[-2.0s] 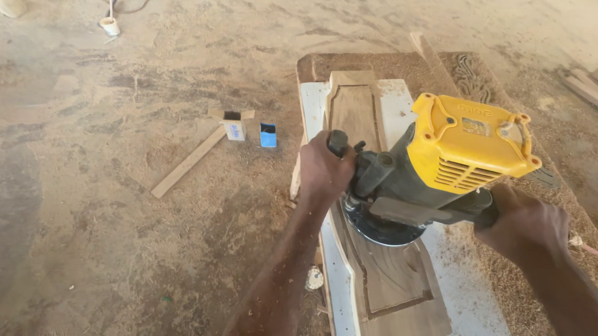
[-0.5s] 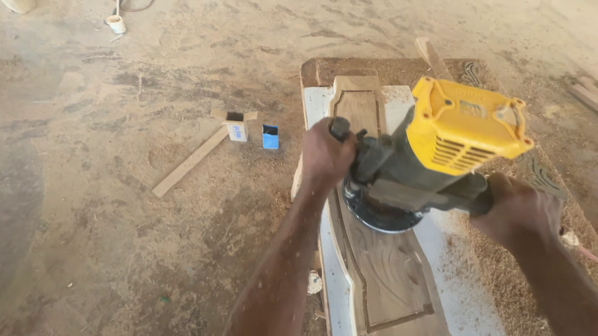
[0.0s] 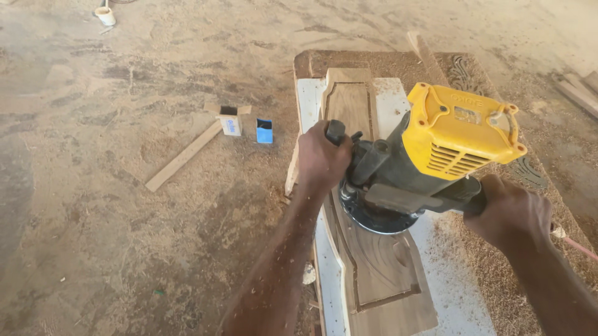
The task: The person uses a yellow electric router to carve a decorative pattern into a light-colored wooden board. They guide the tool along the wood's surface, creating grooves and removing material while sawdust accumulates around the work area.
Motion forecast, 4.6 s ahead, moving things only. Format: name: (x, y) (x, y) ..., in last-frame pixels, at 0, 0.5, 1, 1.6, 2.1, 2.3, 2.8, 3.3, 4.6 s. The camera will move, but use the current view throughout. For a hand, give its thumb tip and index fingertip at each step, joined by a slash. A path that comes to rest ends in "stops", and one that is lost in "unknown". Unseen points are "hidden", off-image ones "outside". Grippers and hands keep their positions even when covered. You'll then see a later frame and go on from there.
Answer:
yellow and black electric router: (420, 158) (421, 157) (407, 126) (419, 157) (428, 163) (423, 159) (408, 130) (412, 136) (418, 141)
left hand: (344, 135)/(338, 136) (345, 133)/(339, 134) (338, 106)/(331, 107) (344, 134)/(338, 134) (350, 139)/(344, 136) (350, 137)/(344, 137) (339, 110)/(333, 112) (342, 113)/(336, 114) (349, 118)/(345, 123)
right hand: (473, 197)/(486, 199) (472, 204)/(488, 200) (452, 178)/(472, 173) (470, 201)/(485, 203) (475, 211)/(491, 208) (470, 205)/(486, 202) (453, 179)/(471, 175) (460, 181)/(476, 184) (459, 198)/(478, 191)

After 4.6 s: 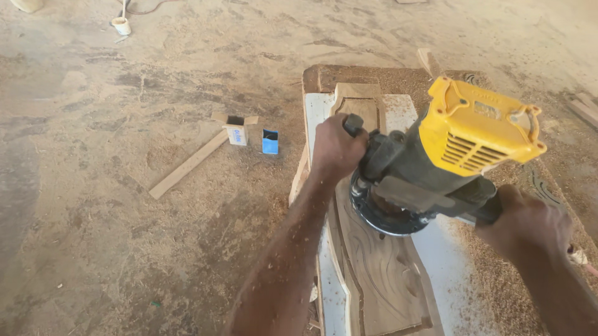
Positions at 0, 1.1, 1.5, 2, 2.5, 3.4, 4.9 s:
yellow and black electric router: (435, 156) (435, 178) (424, 151) (435, 163) (439, 179) (426, 165) (423, 151)
left hand: (362, 131)/(356, 136) (361, 148)/(354, 149) (355, 129)/(349, 134) (362, 137)/(356, 135) (365, 154)/(363, 151) (358, 130)/(353, 119) (357, 119)/(348, 119)
right hand: (478, 217)/(499, 210) (484, 231)/(503, 226) (474, 207)/(489, 202) (483, 227)/(501, 217) (490, 233)/(509, 238) (477, 227)/(490, 218) (468, 206)/(484, 203)

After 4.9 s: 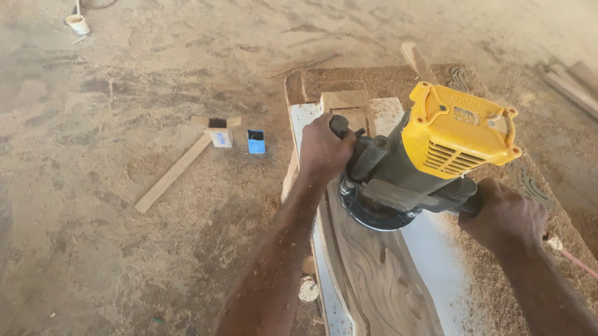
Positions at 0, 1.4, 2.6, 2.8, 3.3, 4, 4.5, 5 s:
yellow and black electric router: (418, 157) (392, 159) (411, 155) (415, 156) (418, 154) (407, 151) (401, 151) (398, 157)
left hand: (349, 131)/(339, 130) (313, 154)/(306, 155) (344, 130)/(338, 133) (352, 129)/(345, 126) (353, 129)/(346, 122) (336, 131)/(329, 127) (327, 136)/(320, 132) (319, 140)/(312, 141)
right hand: (464, 207)/(479, 203) (453, 178)/(453, 178) (466, 213)/(477, 210) (465, 211)/(481, 220) (465, 212)/(484, 215) (456, 209)/(474, 198) (453, 190)/(466, 187) (447, 186)/(454, 180)

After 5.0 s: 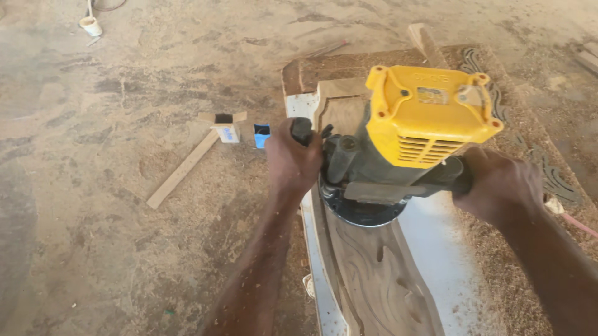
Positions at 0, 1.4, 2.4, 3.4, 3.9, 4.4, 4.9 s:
yellow and black electric router: (402, 148) (411, 147) (416, 139) (430, 123) (430, 117) stops
left hand: (314, 131)/(306, 133) (339, 122)/(331, 124) (340, 116)/(332, 114) (343, 106)/(330, 105) (345, 94)/(339, 94) stops
right hand: (459, 179)/(468, 173) (473, 213)/(493, 210) (470, 199)/(493, 204) (483, 170)/(497, 159) (482, 174)/(504, 174) (483, 177)/(503, 165) (479, 175)/(500, 164)

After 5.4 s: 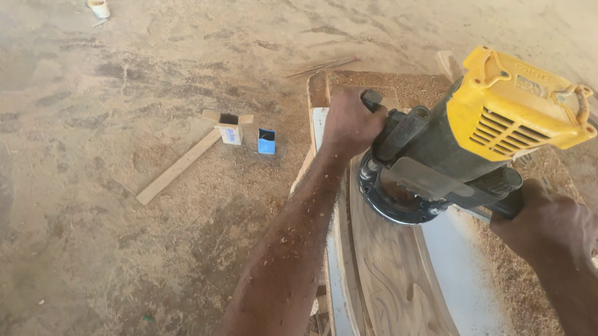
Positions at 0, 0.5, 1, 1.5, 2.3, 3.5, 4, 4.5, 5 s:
yellow and black electric router: (458, 139) (460, 140) (456, 145) (454, 149) (448, 152) (422, 155) (423, 146) (423, 144) (440, 141)
left hand: (382, 108)/(371, 112) (383, 108)/(373, 113) (377, 115)/(368, 117) (371, 117)/(361, 118) (359, 123)/(352, 122) (333, 136)/(327, 144) (339, 131)/(330, 135) (341, 128)/(334, 134) (357, 114)/(349, 117)
right hand: (499, 211)/(522, 204) (504, 210)/(525, 208) (498, 209)/(520, 199) (499, 210)/(516, 192) (498, 202)/(511, 194) (486, 185)/(491, 181) (489, 174)/(489, 171) (483, 178)/(486, 169) (496, 188)/(504, 188)

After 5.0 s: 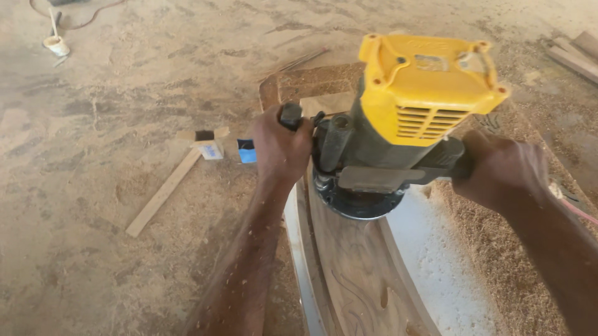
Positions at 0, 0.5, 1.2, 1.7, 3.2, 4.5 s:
yellow and black electric router: (394, 129) (401, 128) (404, 131) (410, 139) (425, 146) (433, 143)
left hand: (304, 120)/(298, 124) (311, 114)/(305, 113) (311, 115)/(304, 119) (313, 119)/(305, 118) (318, 132)/(310, 125) (320, 128)/(313, 123)
right hand: (463, 163)/(471, 162) (468, 188)/(481, 174) (471, 194)/(492, 189) (475, 205)/(494, 200) (482, 202)/(500, 195) (493, 203)/(515, 193)

